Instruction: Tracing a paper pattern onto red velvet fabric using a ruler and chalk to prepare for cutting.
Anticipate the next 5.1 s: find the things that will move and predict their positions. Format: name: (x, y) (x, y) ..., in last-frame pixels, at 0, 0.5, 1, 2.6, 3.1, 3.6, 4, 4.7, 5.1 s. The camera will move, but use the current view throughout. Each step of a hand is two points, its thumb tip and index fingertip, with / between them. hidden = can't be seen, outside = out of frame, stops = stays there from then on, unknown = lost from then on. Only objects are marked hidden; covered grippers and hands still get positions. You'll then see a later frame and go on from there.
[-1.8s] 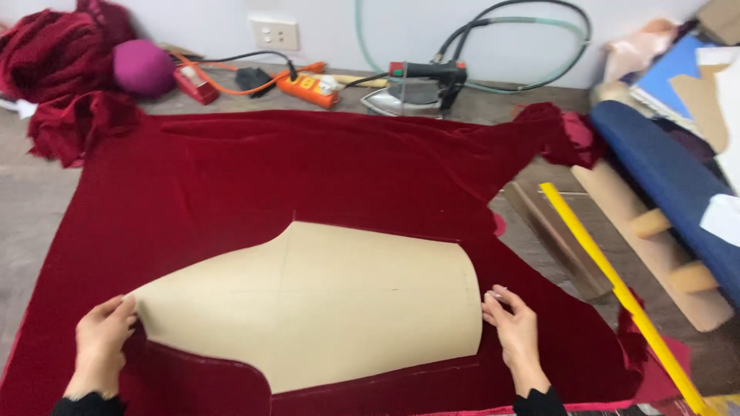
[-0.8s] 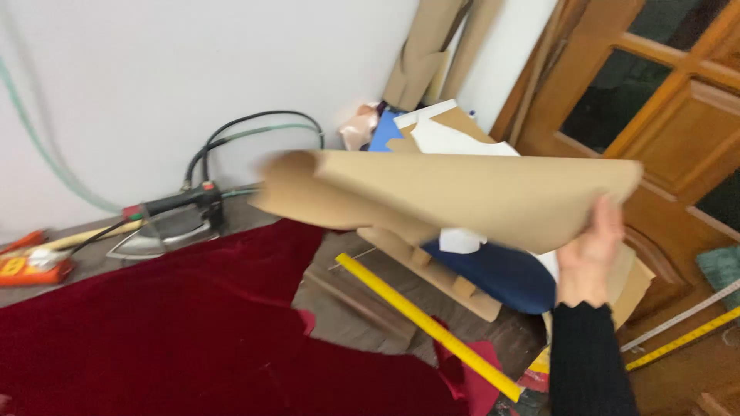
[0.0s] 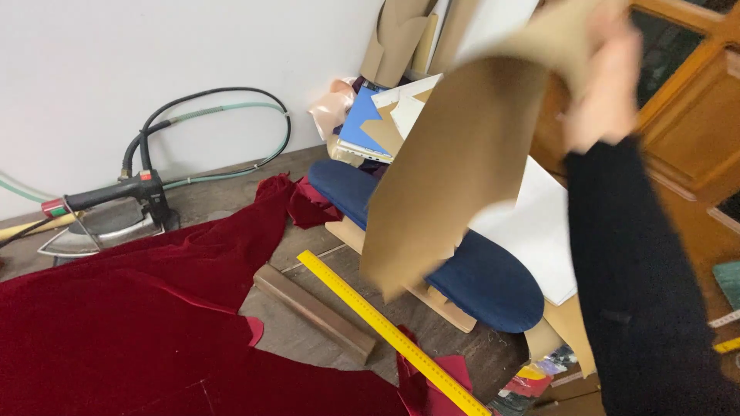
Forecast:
tan paper sleeve pattern: (462, 144) (511, 132) (460, 181) (460, 181) (460, 181) (460, 181) (460, 181) (460, 181) (473, 179)
white tailor's chalk: hidden hidden hidden hidden (405, 321) (465, 301) (358, 403) (560, 256) (565, 217)
left hand: (265, 218)/(261, 209) outside outside outside unknown
right hand: (628, 37)/(615, 22) (611, 239)/(610, 233) (488, 284)/(498, 286) unknown

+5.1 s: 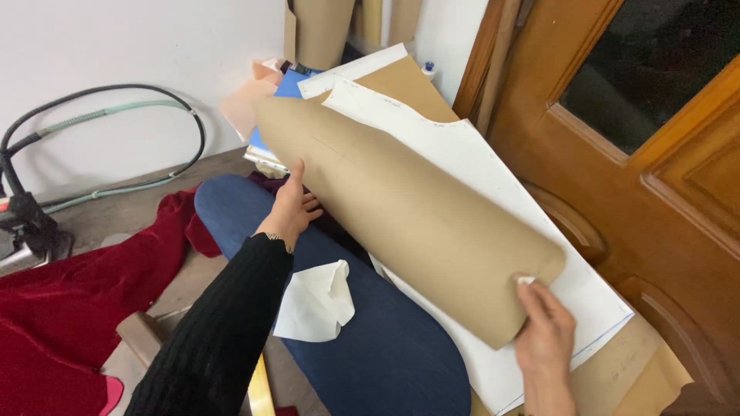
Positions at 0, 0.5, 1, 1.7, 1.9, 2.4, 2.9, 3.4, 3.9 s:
tan paper sleeve pattern: (405, 208) (282, 261) outside hidden outside outside outside hidden hidden
white tailor's chalk: (525, 280) (587, 340) outside outside outside outside outside outside outside
left hand: (299, 159)/(306, 179) outside unknown
right hand: (521, 286)/(524, 278) (578, 344)/(577, 338) outside outside outside outside outside outside outside

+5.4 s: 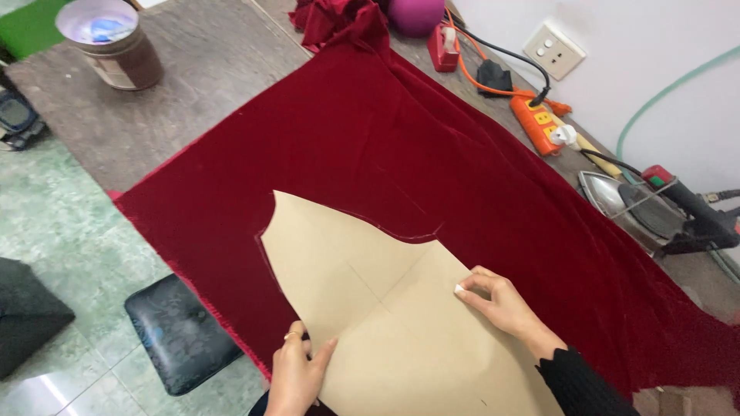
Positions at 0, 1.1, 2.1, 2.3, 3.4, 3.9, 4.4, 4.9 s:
tan paper sleeve pattern: (401, 326) (398, 316) (390, 313) (389, 314) (393, 317) (393, 314) (390, 311) (387, 309)
left hand: (334, 341)/(314, 334) (326, 340)/(305, 356) (312, 328)/(303, 345) (309, 329)/(303, 346) (309, 332)/(304, 350) (311, 334)/(302, 349) (304, 320)/(339, 250) (306, 334)/(327, 240)
right hand: (457, 290)/(456, 299) (452, 279)/(450, 285) stops

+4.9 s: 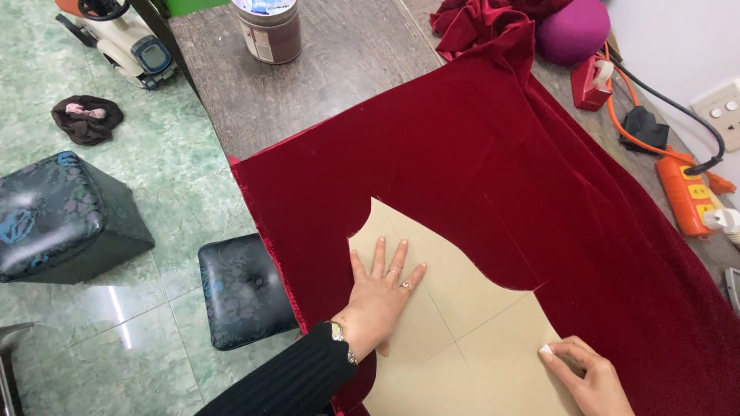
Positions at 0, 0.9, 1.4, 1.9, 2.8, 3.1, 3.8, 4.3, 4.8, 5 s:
tan paper sleeve pattern: (465, 358) (464, 348) (465, 292) (459, 296) (469, 354) (469, 356) stops
white tailor's chalk: (545, 349) (552, 356) hidden hidden (551, 349) (551, 353) (547, 344) (548, 352) outside outside
left hand: (380, 359)/(423, 265) (416, 299)/(407, 226) (415, 304)/(402, 227) (409, 300)/(402, 228) (406, 284)/(405, 236) (399, 275)/(407, 237) (396, 330)/(409, 240) (390, 317)/(408, 240) (392, 321)/(409, 240) (394, 324)/(409, 240)

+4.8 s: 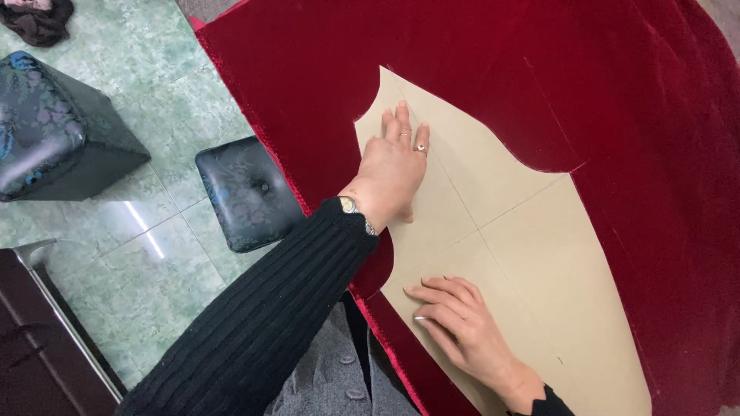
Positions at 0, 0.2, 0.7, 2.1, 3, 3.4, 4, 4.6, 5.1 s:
white tailor's chalk: (420, 318) (421, 318) (483, 274) (388, 91) hidden hidden hidden hidden hidden
left hand: (406, 218)/(425, 124) (408, 220)/(425, 125) (406, 225)/(428, 129) (408, 201)/(418, 150) (400, 191)/(419, 146) (407, 176)/(419, 144) (406, 201)/(421, 153) (407, 187)/(421, 130) (409, 180)/(422, 131)
right hand: (420, 320)/(417, 317) (421, 318)/(419, 316) (481, 278)/(481, 273) (389, 97)/(382, 97) (360, 113)/(359, 121) (381, 100)/(381, 112) (397, 100)/(389, 108) (392, 86)/(394, 89) (400, 79)/(399, 84)

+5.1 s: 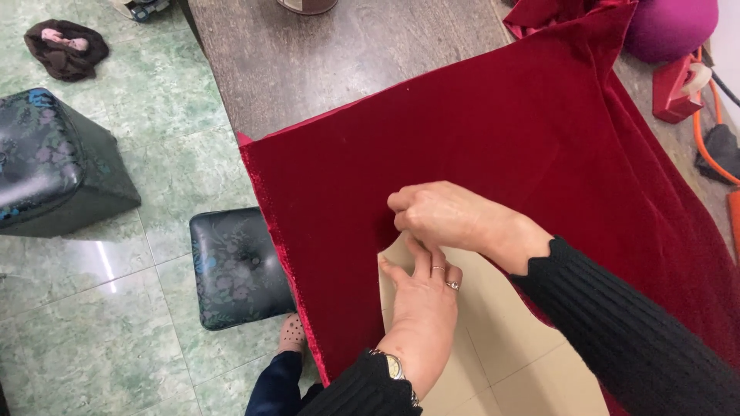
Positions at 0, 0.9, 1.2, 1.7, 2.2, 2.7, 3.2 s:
left hand: (426, 315)/(443, 265) (429, 322)/(445, 264) (433, 318)/(446, 259) (432, 332)/(451, 258) (433, 331)/(450, 262) (439, 315)/(447, 263) (418, 325)/(442, 268)
right hand: (432, 218)/(434, 228) (430, 214)/(435, 226) (430, 199)/(436, 214) (427, 207)/(436, 219) (426, 196)/(426, 206) (432, 181)/(429, 192) (604, 367)/(602, 361)

